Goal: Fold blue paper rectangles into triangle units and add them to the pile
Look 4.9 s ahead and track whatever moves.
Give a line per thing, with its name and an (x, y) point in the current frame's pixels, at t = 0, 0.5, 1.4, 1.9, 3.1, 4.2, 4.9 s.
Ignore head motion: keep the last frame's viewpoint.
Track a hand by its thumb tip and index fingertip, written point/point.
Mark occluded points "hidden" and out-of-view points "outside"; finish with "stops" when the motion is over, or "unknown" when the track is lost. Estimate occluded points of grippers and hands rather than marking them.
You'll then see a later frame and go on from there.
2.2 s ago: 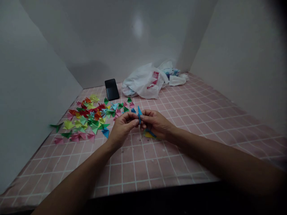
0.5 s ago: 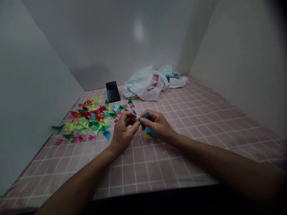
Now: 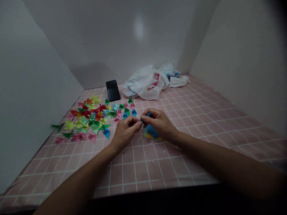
small folded blue paper: (143, 118) (145, 118) (138, 114) (138, 114) (139, 120) stops
left hand: (143, 122)/(141, 127) (145, 121)/(144, 126) (139, 117)/(135, 120) (139, 117)/(137, 122) (139, 121)/(138, 118) stops

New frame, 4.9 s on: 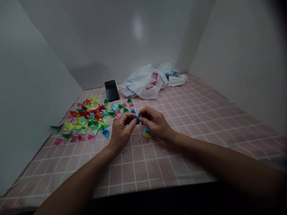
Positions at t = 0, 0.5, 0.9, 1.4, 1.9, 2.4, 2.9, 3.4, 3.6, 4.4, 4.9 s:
left hand: (138, 119)/(137, 118) (141, 121)/(139, 119) (138, 120)/(136, 122) (140, 120)/(137, 117) (134, 114)/(134, 116) (139, 119)/(136, 124) (139, 119)/(138, 122) (139, 118)/(138, 115) (138, 118)/(138, 115) (139, 119)/(138, 117) (138, 120)/(137, 118)

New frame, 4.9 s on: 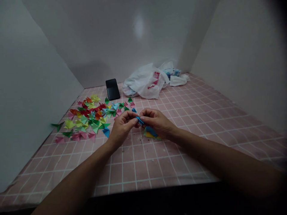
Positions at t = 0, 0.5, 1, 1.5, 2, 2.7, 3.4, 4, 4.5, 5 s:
left hand: (139, 119)/(138, 117) (140, 120)/(137, 118) (139, 119)/(134, 114) (139, 119)/(134, 113) (138, 118)/(134, 112) (137, 118)/(130, 111) (135, 118)/(128, 115) (137, 119)/(130, 116) (138, 117)/(135, 122) (138, 116)/(135, 123)
right hand: (138, 118)/(141, 119) (138, 120)/(140, 117) (137, 121)/(142, 117) (139, 118)/(141, 118) (140, 118)/(138, 119) (136, 121)/(140, 124) (134, 123)/(138, 126) (135, 122)/(139, 127) (135, 123)/(138, 128) (136, 123)/(141, 131)

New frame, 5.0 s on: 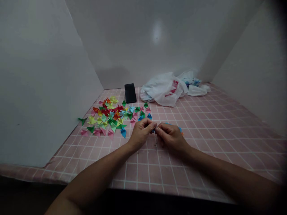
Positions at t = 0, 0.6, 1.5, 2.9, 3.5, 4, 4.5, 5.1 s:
small folded blue paper: (155, 129) (155, 126) (157, 123) (157, 125) (156, 125) (156, 125) (156, 126) (156, 128)
left hand: (157, 123)/(153, 129) (155, 123)/(152, 131) (157, 123)/(153, 128) (158, 126)/(156, 127) (157, 127)/(153, 123) (156, 127)/(154, 123) (156, 127)/(154, 125) (157, 126)/(154, 126)
right hand: (154, 129)/(158, 138) (157, 130)/(161, 139) (159, 120)/(159, 126) (159, 126)/(160, 128) (157, 126)/(159, 128) stops

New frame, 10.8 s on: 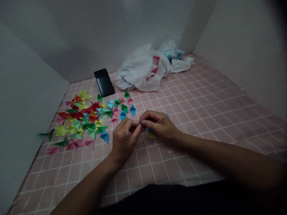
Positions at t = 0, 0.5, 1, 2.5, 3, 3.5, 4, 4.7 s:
left hand: (139, 125)/(139, 130) (138, 123)/(136, 128) (137, 122)/(136, 125) (137, 121)/(138, 119) (137, 121)/(137, 122) (140, 123)/(137, 123) (138, 123)/(136, 121) (142, 125)/(140, 122)

